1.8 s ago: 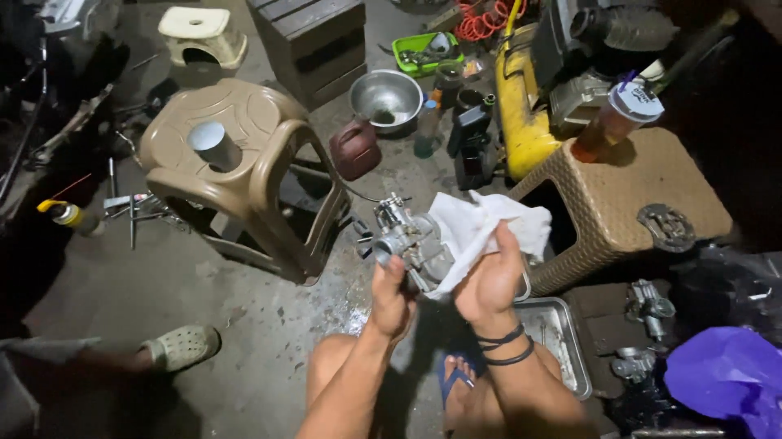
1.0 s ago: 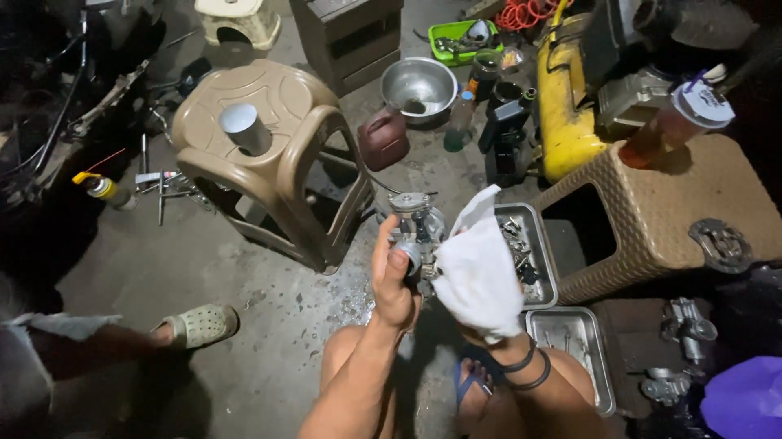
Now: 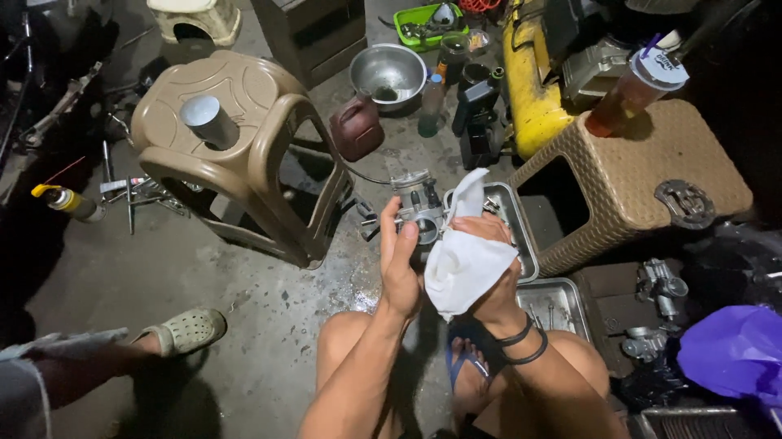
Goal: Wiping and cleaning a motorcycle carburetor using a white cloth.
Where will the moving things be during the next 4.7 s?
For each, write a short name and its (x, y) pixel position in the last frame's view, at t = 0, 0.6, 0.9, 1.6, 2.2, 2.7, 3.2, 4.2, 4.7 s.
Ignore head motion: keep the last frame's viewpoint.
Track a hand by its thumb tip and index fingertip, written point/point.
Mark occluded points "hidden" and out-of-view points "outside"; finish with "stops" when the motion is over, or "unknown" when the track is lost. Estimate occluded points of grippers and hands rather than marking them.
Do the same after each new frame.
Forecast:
silver motorcycle carburetor: (418, 213) (389, 228) (395, 222) (389, 224) (390, 228) (394, 230) (417, 239) (419, 239) (408, 265)
white cloth: (464, 259) (460, 256) (468, 245) (467, 240) (463, 262) (461, 261) (476, 242) (490, 266) (458, 269)
left hand: (406, 228)/(400, 200) (412, 247)/(371, 227) (411, 239)/(378, 220) (389, 229)/(372, 209) (368, 247)/(373, 207) (379, 235)/(376, 217) (443, 246)/(384, 221) (441, 245)/(387, 212) (428, 290)/(382, 250)
right hand: (439, 256)/(457, 224) (420, 248)/(427, 227) (415, 245)/(428, 226) (417, 246)/(411, 229) (407, 251)/(425, 221) (413, 246)/(428, 221) (446, 245)/(426, 241) (441, 271)/(467, 213) (441, 262)/(421, 257)

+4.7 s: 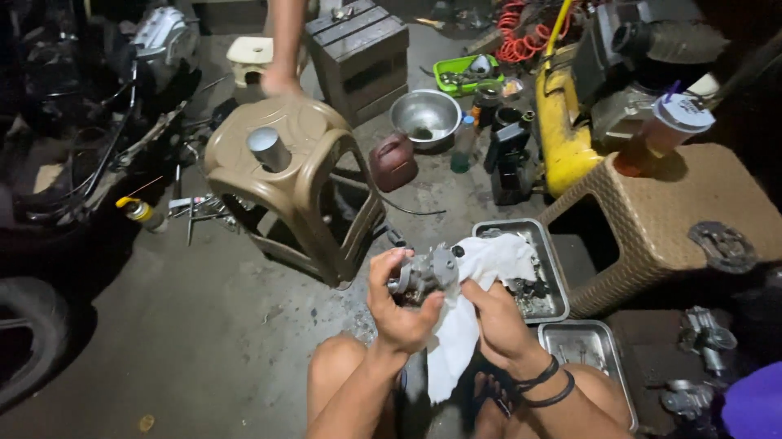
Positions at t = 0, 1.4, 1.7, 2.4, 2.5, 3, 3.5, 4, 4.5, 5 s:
silver motorcycle carburetor: (425, 276) (495, 299) (477, 290) (468, 269) (458, 263) (437, 240) (424, 255) (415, 253) (417, 258) (422, 253)
white cloth: (474, 287) (525, 251) (540, 237) (550, 253) (547, 251) (483, 245) (493, 244) (530, 270) (485, 286) (480, 292)
left hand: (438, 294)/(400, 255) (491, 351)/(458, 268) (499, 343)/(456, 264) (456, 272)/(470, 260) (450, 269)/(461, 259) (469, 287)/(411, 238) (399, 250)/(397, 245) (380, 254)/(394, 239) (435, 294)/(395, 260) (440, 290)/(402, 262)
right hand: (458, 279)/(440, 273) (505, 248)/(469, 248) (510, 253)/(497, 249) (548, 240)/(536, 243) (540, 238)/(529, 239) (448, 251)/(451, 243) (488, 251)/(476, 243) (516, 276)/(530, 265) (496, 274)/(508, 260) (499, 272)/(508, 255)

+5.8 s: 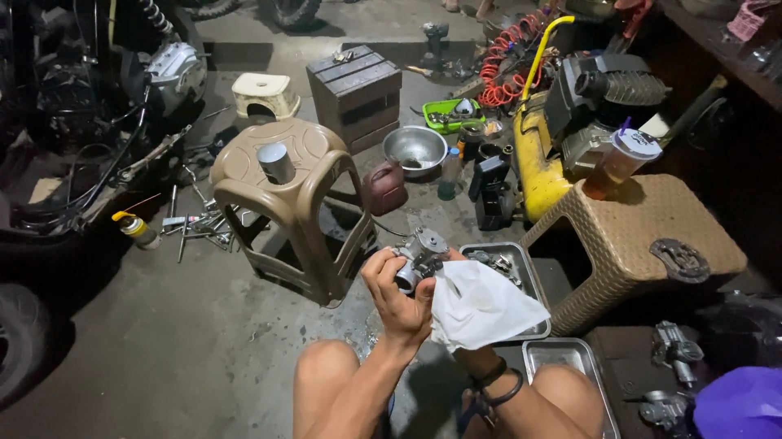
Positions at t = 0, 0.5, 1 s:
silver motorcycle carburetor: (419, 257) (419, 257) (398, 254)
white cloth: (479, 306) (474, 308) (516, 269)
left hand: (435, 285)/(402, 261) (430, 279)/(403, 259) (363, 260)/(376, 244)
right hand: (466, 267)/(466, 252) (464, 266)/(457, 252) (489, 252)/(475, 240)

